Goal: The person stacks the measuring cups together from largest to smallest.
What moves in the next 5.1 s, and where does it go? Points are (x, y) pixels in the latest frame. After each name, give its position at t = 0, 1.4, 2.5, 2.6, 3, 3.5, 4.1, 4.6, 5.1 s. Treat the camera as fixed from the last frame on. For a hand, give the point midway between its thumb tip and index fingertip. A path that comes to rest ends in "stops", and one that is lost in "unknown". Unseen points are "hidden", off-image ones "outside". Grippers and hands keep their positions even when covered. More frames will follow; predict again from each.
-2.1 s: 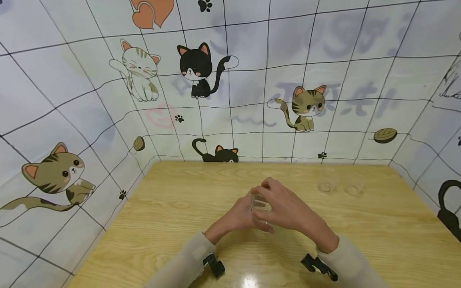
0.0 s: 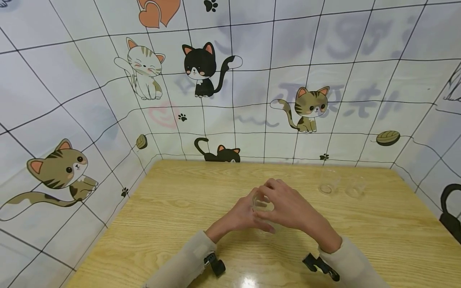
right hand: (261, 211) (271, 221) stops

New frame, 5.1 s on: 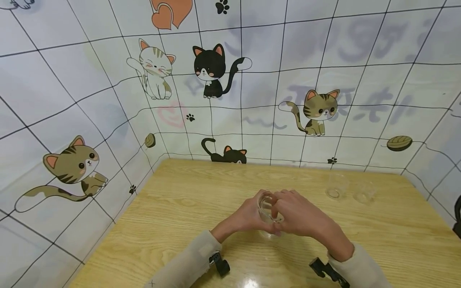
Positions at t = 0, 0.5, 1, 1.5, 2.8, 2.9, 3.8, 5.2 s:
small clear measuring cup: (336, 186) (336, 186) (336, 186) (336, 186) (336, 189) (335, 189) (326, 181) (314, 175)
right hand: (278, 226) (284, 203) (328, 167) (336, 174) (334, 189) (333, 188) (324, 183) (316, 183)

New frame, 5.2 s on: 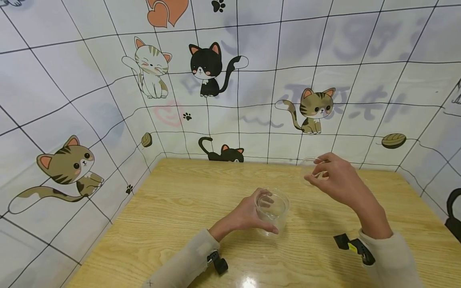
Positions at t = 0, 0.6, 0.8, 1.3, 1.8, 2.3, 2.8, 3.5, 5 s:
small clear measuring cup: (310, 172) (307, 173) (303, 174) (296, 176) (287, 183) (277, 190) (272, 194) (268, 202) (269, 207)
right hand: (312, 181) (308, 184) (306, 185) (299, 188) (291, 194) (282, 201) (277, 205) (273, 210) (273, 214)

